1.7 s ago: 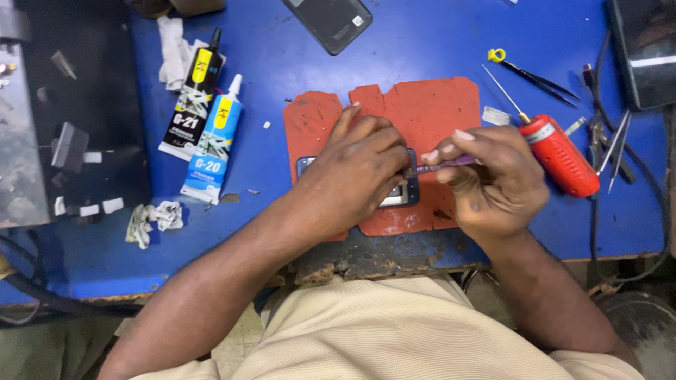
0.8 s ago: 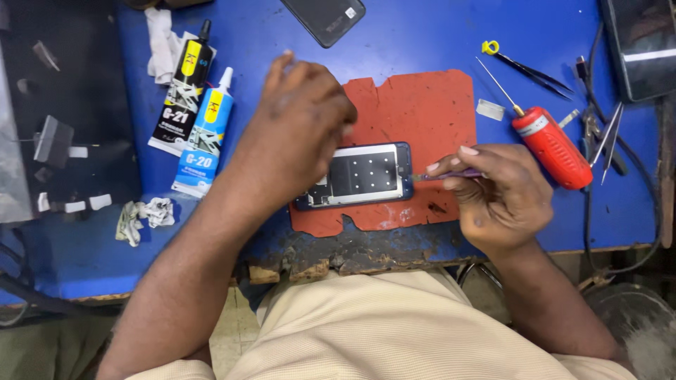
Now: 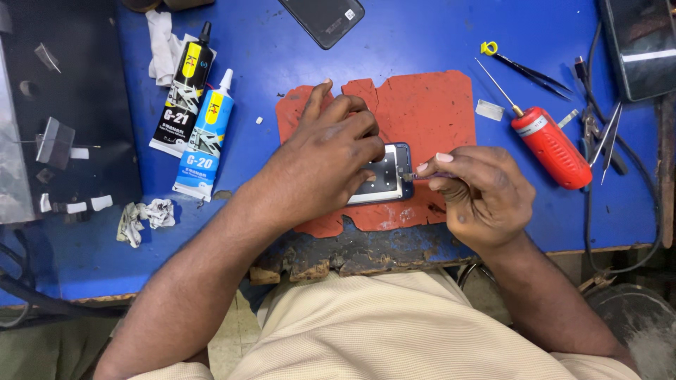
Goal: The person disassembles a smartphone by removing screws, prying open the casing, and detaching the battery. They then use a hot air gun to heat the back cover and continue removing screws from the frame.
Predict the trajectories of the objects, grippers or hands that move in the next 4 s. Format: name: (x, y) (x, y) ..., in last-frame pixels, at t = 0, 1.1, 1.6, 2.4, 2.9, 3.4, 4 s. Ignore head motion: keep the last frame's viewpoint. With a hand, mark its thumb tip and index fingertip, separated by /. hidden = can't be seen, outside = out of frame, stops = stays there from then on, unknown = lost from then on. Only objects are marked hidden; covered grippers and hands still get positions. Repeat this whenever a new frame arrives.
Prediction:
purple precision screwdriver: (439, 175) (434, 160) (429, 164) (422, 169) (425, 172) (450, 173) (432, 172)
opened blue smartphone: (356, 176) (362, 168) (362, 169) (360, 170) (357, 168) (339, 164) (339, 164)
left hand: (367, 178)/(376, 154) (375, 175)/(387, 155) (374, 177)/(388, 154) (372, 175)/(384, 154) (376, 173)/(388, 150) (389, 168)/(392, 150) (318, 115)/(305, 100)
right hand: (431, 168)/(444, 158) (433, 167)/(413, 167) (441, 173)/(413, 158) (431, 174)/(422, 151) (427, 169)/(424, 154) (448, 164)/(468, 138) (419, 169)/(429, 148)

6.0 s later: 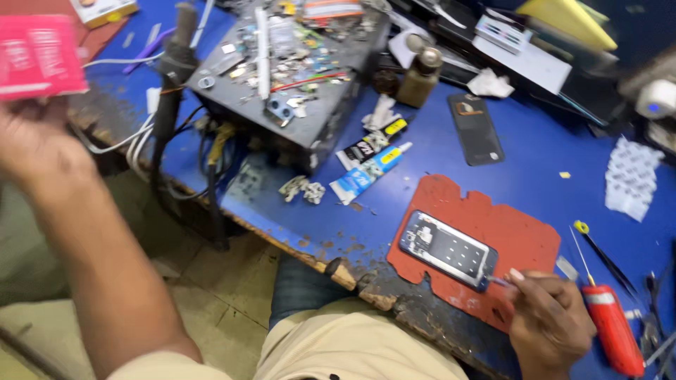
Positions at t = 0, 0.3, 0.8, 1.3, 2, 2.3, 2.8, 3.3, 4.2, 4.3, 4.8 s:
purple precision screwdriver: (507, 284) (507, 284) (519, 284) (531, 297) (538, 292) (528, 297) (525, 301) (515, 297) (518, 296) (517, 298) (532, 303)
opened blue smartphone: (448, 250) (448, 250) (448, 250) (448, 250) (448, 250) (448, 250) (448, 250) (448, 250) (459, 262) stops
pink screen protector packet: (32, 57) (104, 67) (130, 63) (130, 63) hidden hidden hidden hidden hidden hidden hidden
left hand: (0, 62)/outside (95, 62)/(94, 64) (356, 182)/(365, 177) (502, 230)/(517, 223) (475, 251)/(481, 245) (467, 231)/(466, 220) (462, 225)/(467, 217) (482, 199)/(497, 199) (472, 278)/(489, 270) (472, 278)/(489, 271) (471, 256)/(479, 246)
right hand: (521, 288)/(520, 270) (523, 287)/(519, 266) (530, 290)/(533, 265) (547, 308)/(546, 280) (533, 293)/(564, 278) (524, 295)/(544, 280) (509, 301)/(537, 288) (522, 307)/(521, 297) (514, 298)/(528, 284) (522, 302)/(533, 283) (526, 299)/(550, 283)

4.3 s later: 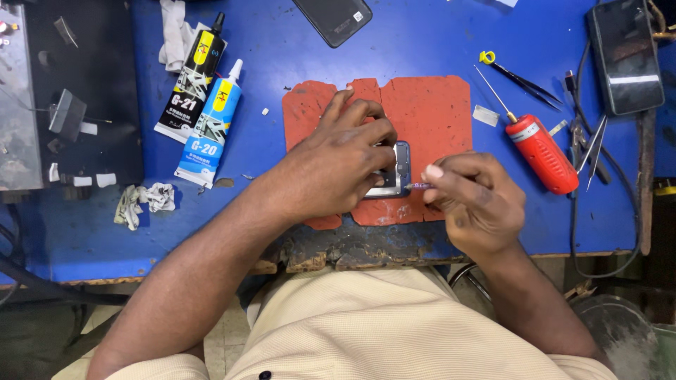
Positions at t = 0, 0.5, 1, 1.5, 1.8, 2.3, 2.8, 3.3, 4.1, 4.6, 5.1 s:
purple precision screwdriver: (425, 186) (439, 187) (421, 191) (417, 192) (415, 190) (412, 185) (412, 186) (414, 190) (469, 169) (481, 172) (398, 188)
opened blue smartphone: (356, 171) (354, 171) (354, 171) (357, 169) (358, 173) (358, 169) (359, 169) (359, 169) (355, 169) (344, 173) (371, 171)
left hand: (376, 183)/(390, 164) (366, 156)/(370, 140) (340, 131)/(335, 108) (376, 191)/(392, 158) (377, 194)/(393, 160) (379, 192)/(393, 157) (379, 193)/(394, 157) (384, 192)/(398, 164) (330, 114)/(332, 106) (304, 207)/(296, 126) (340, 206)/(335, 134)
right hand: (435, 181)/(432, 165) (434, 182)/(449, 157) (412, 199)/(430, 179) (415, 196)/(412, 204) (417, 198)/(416, 196) (428, 186)/(415, 188) (428, 193)/(416, 185) (428, 189)/(420, 184) (475, 164)/(500, 149) (484, 170)/(517, 154) (410, 185)/(422, 164)

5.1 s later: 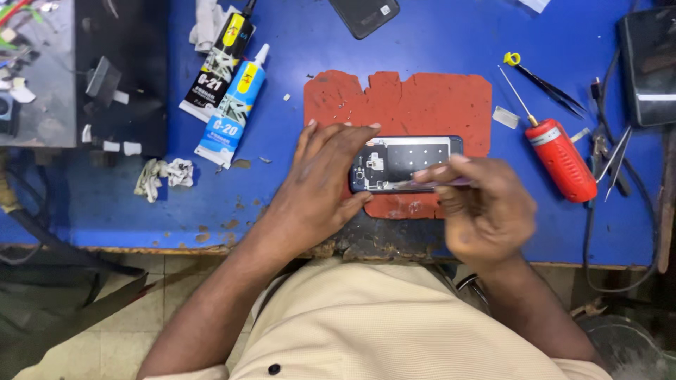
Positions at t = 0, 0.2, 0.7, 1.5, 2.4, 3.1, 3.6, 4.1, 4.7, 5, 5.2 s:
purple precision screwdriver: (431, 184) (421, 185) (402, 190) hidden (397, 187) (413, 182) hidden hidden (402, 191) (424, 171) (397, 190)
left hand: (368, 200)/(372, 127) (367, 200)/(371, 125) (369, 202)/(374, 127) (337, 166)/(367, 111) (372, 120)/(372, 109) (381, 124)/(372, 116) (379, 128)/(369, 123) (372, 132)/(367, 122) (363, 155)/(367, 149) (374, 177)/(382, 160) (359, 132)/(360, 119)
right hand: (443, 183)/(458, 161) (422, 183)/(431, 164) (409, 185)/(411, 169) (399, 187)/(371, 192) (418, 194)/(403, 181) (429, 189)/(409, 172) (427, 190)/(406, 182) (429, 182)/(403, 169) (433, 187)/(416, 173) (426, 173)/(444, 152) (409, 185)/(414, 173)

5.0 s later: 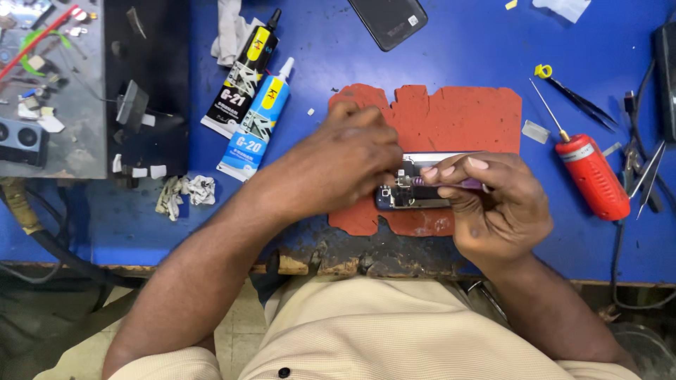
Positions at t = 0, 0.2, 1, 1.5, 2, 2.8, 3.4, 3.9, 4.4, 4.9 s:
purple precision screwdriver: (438, 182) (409, 199) (396, 197) (388, 196) (403, 189) (426, 177) (396, 190) (390, 198) hidden hidden
left hand: (384, 183)/(393, 166) (370, 137)/(372, 123) (374, 146)/(375, 132) (374, 148)/(373, 136) (373, 154)/(375, 147) (377, 177)/(383, 162) (369, 150)/(370, 129) (367, 135)/(375, 118) (365, 130)/(375, 121) (374, 144)/(382, 136)
right hand: (439, 183)/(460, 164) (421, 194)/(428, 183) (400, 217)/(378, 214) (401, 215)/(386, 209) (398, 214)/(386, 205) (425, 172)/(431, 153) (410, 178)/(403, 171) (388, 213)/(383, 207) (406, 206)/(383, 191) (410, 202)/(387, 190)

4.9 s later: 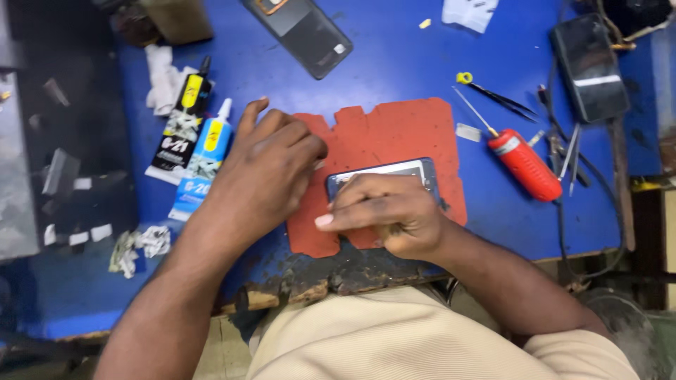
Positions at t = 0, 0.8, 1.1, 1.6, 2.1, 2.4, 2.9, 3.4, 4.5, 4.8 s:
purple precision screwdriver: hidden (344, 193) (356, 196) (354, 196) hidden hidden hidden hidden (328, 169) hidden
opened blue smartphone: (382, 188) (382, 188) (376, 192) (365, 193) stops
left hand: (312, 167)/(318, 158) (317, 188)/(324, 178) (325, 206)/(337, 183) (303, 165)/(302, 149) (313, 175)/(312, 159) (316, 188)/(316, 173) (316, 191)/(316, 172) (315, 192)/(316, 175) (309, 173)/(307, 161) (311, 183)/(311, 170)
right hand: (357, 215)/(325, 211) (357, 204)/(330, 204) (371, 189)/(363, 174) (353, 191)/(349, 176) (344, 225)/(330, 220) (348, 220)/(328, 211) (358, 201)/(332, 200) (365, 198)/(334, 195) (337, 178)/(318, 179) (335, 175)/(304, 181)

